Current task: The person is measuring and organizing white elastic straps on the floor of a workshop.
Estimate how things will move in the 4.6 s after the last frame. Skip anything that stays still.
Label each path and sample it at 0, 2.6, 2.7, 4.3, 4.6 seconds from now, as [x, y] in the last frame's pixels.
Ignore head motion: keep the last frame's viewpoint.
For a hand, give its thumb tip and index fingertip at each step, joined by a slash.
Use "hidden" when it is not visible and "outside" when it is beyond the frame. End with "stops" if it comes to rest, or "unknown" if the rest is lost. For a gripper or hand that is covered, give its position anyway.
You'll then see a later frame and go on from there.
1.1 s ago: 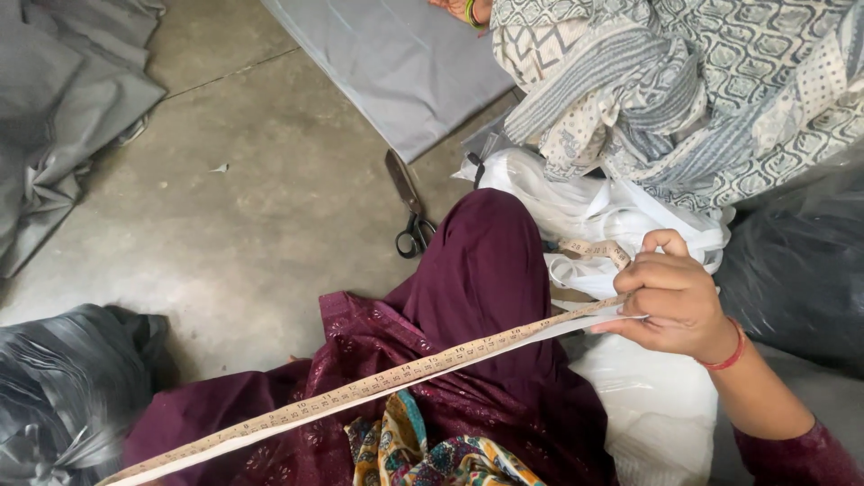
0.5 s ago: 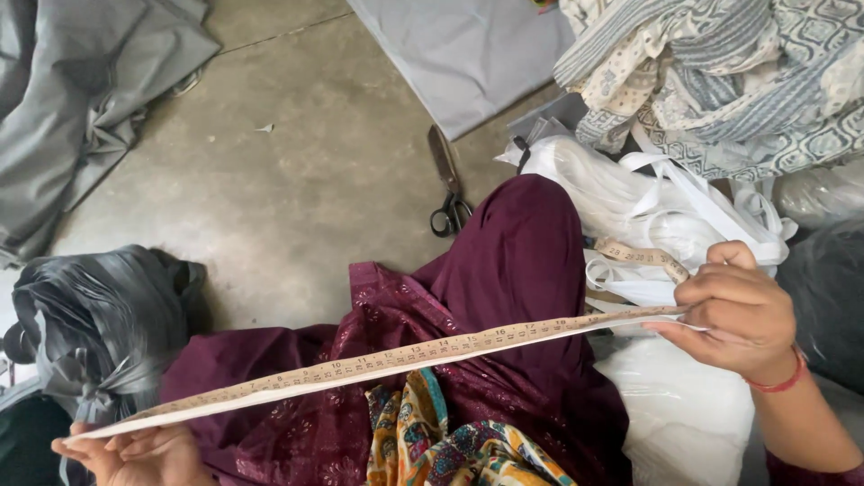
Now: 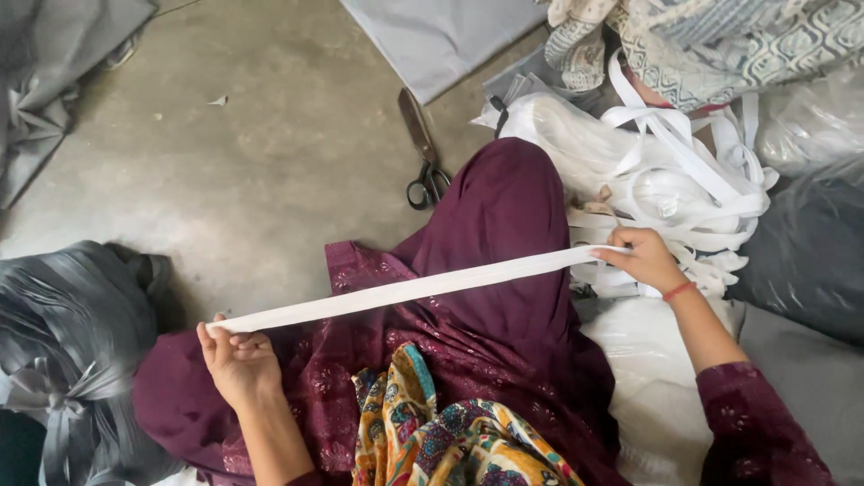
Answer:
white elastic strap: [412, 289] [338, 400] [338, 399] [337, 391] [329, 385]
right hand: [596, 254]/[623, 258] [539, 371]/[570, 334] [551, 392]/[575, 344] [583, 337]/[606, 339] [578, 324]/[607, 324]

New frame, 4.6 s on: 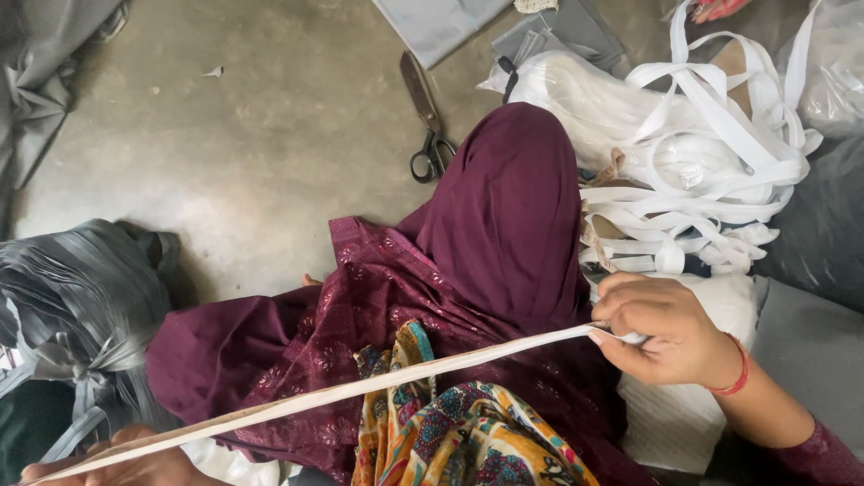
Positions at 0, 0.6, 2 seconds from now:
beige measuring tape: [324, 393] [316, 385] [707, 238]
white elastic strap: [331, 397] [323, 387] [706, 220]
right hand: [592, 334]/[623, 335] [585, 312]/[592, 300] outside

